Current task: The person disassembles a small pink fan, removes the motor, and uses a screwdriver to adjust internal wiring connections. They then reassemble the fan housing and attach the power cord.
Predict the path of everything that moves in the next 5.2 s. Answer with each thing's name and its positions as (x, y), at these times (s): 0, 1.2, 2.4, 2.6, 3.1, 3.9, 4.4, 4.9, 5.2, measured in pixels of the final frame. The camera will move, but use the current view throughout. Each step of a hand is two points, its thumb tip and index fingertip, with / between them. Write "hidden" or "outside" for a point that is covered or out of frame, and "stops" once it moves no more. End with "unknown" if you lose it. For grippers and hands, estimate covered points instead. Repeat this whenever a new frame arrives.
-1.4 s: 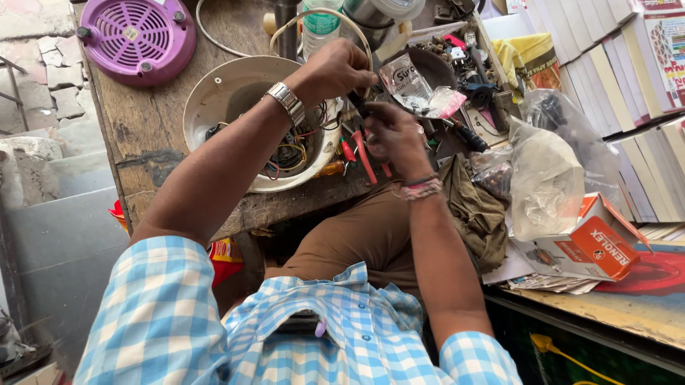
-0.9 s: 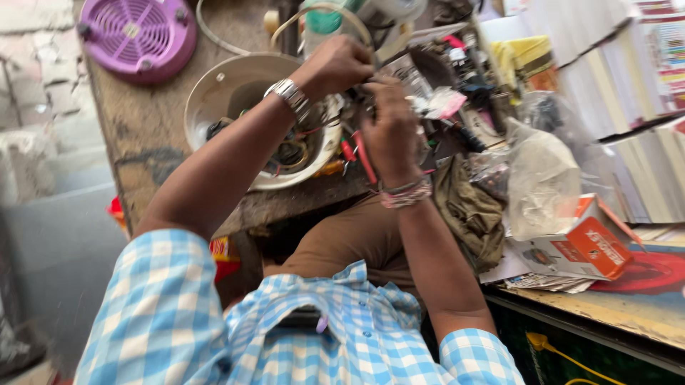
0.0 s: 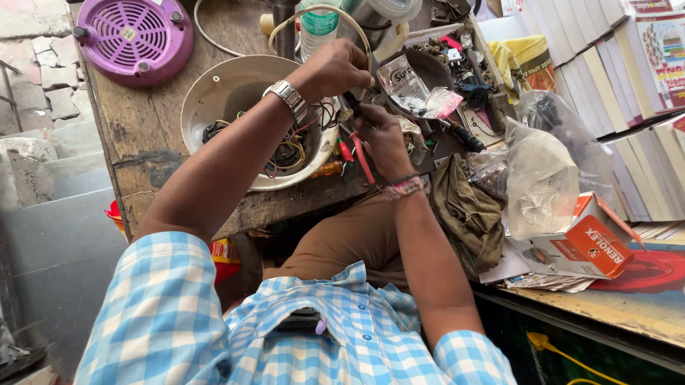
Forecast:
cream power cord: (340, 12) (339, 10) (337, 9) (339, 10) (344, 31) (343, 36) (330, 50) (309, 36) (312, 38)
black electrical tape roll: (352, 103) (364, 113) (353, 93) (376, 108) (372, 116) (369, 108) (403, 123) (433, 136) (450, 143)
left hand: (370, 81)/(360, 84) (368, 76)/(362, 77) (369, 71)/(362, 75) (370, 72)/(363, 80) (360, 111)/(355, 106) (355, 109)/(342, 102) (353, 118)/(354, 107) (353, 83)/(347, 95) (354, 71)/(361, 81)
right hand: (351, 112)/(348, 99) (366, 125)/(379, 112) (353, 99)/(375, 82) (371, 111)/(377, 96) (377, 117)/(376, 102) (358, 106)/(362, 97) (469, 90)/(476, 84) (450, 117)/(468, 104) (360, 111)/(364, 100)

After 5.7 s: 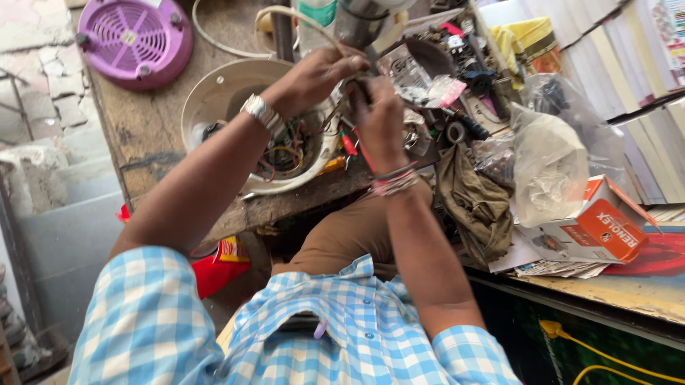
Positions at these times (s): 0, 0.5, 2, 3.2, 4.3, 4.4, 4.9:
pink vented base cover: (136, 42) (136, 42) (140, 49) (183, 113) (169, 153) (168, 151) (112, 57)
cream power cord: (305, 19) (343, 30) (347, 44) stops
left hand: (362, 62)/(369, 73) (315, 123)/(322, 107) (177, 87)/(124, 29) (197, 164)/(177, 141) (209, 192)/(197, 163) (203, 188)/(191, 160) (128, 116)/(88, 104)
right hand: (352, 86)/(356, 87) (355, 109)/(353, 112) (327, 156)/(332, 154) (331, 152)/(336, 147) (327, 142)/(329, 138) (326, 142)/(329, 138) (315, 138)/(318, 131)

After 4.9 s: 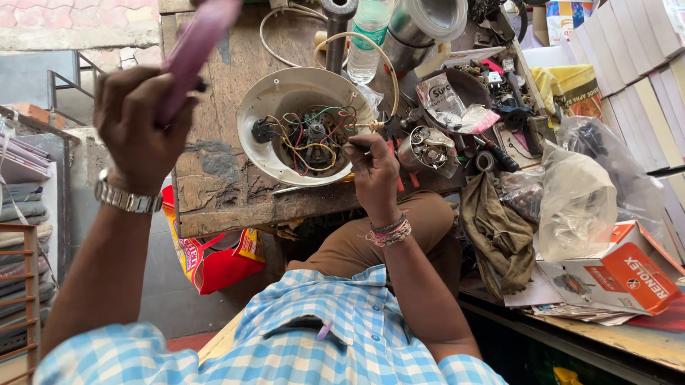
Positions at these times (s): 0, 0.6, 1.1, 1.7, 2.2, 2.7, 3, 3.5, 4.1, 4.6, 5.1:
pink vented base cover: (196, 51) (328, 77) (321, 50) (318, 49) (317, 51) (318, 55) (318, 52) (317, 52) (306, 50) (273, 47) (276, 49)
small black wired reset switch: hidden (366, 122) (338, 81) (335, 79) (335, 82) (335, 85) (335, 83) (336, 84) (332, 91) (290, 56) (292, 59)
left hand: (196, 102)/(169, 86) (315, 131)/(320, 85) (297, 72)/(308, 28) (299, 73)/(305, 29) (292, 70)/(305, 31) (299, 71)/(308, 35) (299, 68)/(307, 33) (303, 74)/(308, 35) (288, 75)/(298, 40) (237, 53)/(247, 27) unknown
right hand: (349, 147)/(353, 141) (347, 116)/(346, 109) (335, 104)/(334, 96) (333, 100)/(335, 91) (331, 100)/(333, 93) (331, 101)/(333, 94) (332, 102)/(334, 95) (332, 102)/(336, 94) (332, 103)/(333, 91) (369, 125)/(372, 119) (333, 158)/(344, 142)

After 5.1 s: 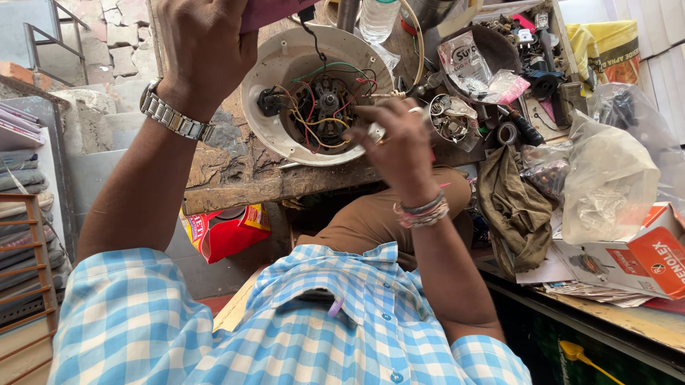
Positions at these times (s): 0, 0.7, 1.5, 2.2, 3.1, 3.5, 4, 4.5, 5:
pink vented base cover: (286, 3) (292, 6) (297, 10) (299, 1) (323, 10) (337, 21) stops
cream power cord: (416, 24) (406, 11) (413, 9) outside stops
small black wired reset switch: (305, 16) (309, 22) (308, 29) (309, 24) (333, 48) (343, 63) stops
right hand: (349, 131)/(361, 114) (381, 71)/(379, 54) (392, 63)/(397, 49) (360, 118)/(353, 107) (380, 78)/(376, 73) (357, 80)/(356, 67) (358, 76)/(347, 77) (358, 81)/(347, 77) (354, 83)/(346, 74)

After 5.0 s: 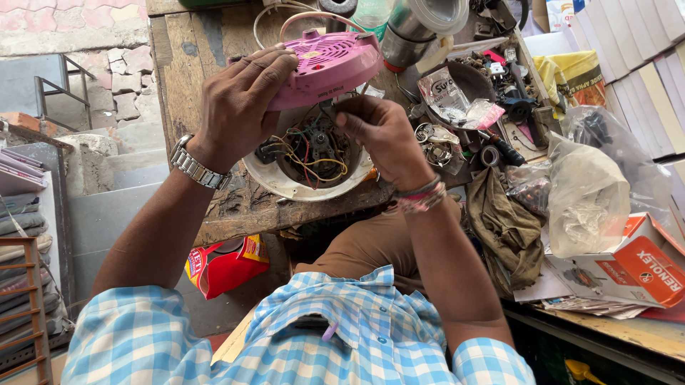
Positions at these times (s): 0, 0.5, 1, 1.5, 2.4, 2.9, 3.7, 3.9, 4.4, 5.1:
pink vented base cover: (321, 67) (323, 71) (321, 68) (317, 64) (318, 79) (320, 75) (323, 72) (320, 78) (319, 88) (320, 114)
cream power cord: (345, 19) hidden hidden hidden (392, 69) (406, 65) (405, 66) (398, 70) (395, 71) (389, 82)
small black wired reset switch: (325, 104) (324, 104) (322, 104) (313, 96) hidden hidden hidden hidden hidden hidden
left hand: (292, 92)/(295, 60) (294, 99)/(302, 67) (285, 83)/(285, 59) (258, 76)/(274, 51) (270, 90)/(272, 69) (265, 85)/(273, 64) (263, 82)/(273, 62) (272, 88)/(277, 76) (285, 107)/(289, 97) (297, 149)/(306, 142)
right hand: (341, 119)/(334, 111) (336, 120)/(335, 107) (403, 88)/(405, 60) (382, 85)/(385, 55) (385, 122)/(388, 115) (392, 136)/(401, 115) (396, 126)/(401, 116) (390, 136)/(395, 120) (389, 126)/(395, 112) (384, 137)/(380, 95)

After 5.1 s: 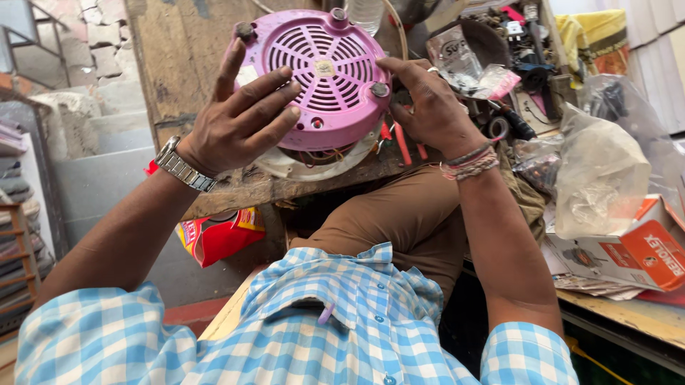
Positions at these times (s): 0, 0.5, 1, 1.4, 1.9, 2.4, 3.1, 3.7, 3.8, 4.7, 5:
pink vented base cover: (316, 78) (314, 71) (315, 95) (312, 100) (302, 98) (309, 97) stops
left hand: (290, 117)/(299, 109) (236, 43)/(243, 26) (255, 94)/(221, 48) (240, 82)/(216, 51) (231, 84)/(201, 45) (246, 80)/(235, 44) (244, 55)/(249, 35) (239, 54)/(249, 37) (241, 55)/(248, 36) (242, 56)/(252, 33) (242, 61)/(249, 35)
right hand: (387, 105)/(384, 56) (378, 114)/(376, 55) (383, 133)/(395, 66) (380, 136)/(387, 73) (378, 124)/(380, 80) (366, 138)/(381, 74) (347, 164)/(365, 82) (351, 168)/(365, 85) (354, 166)/(366, 85) (349, 161)/(369, 87) (348, 161)/(366, 88)

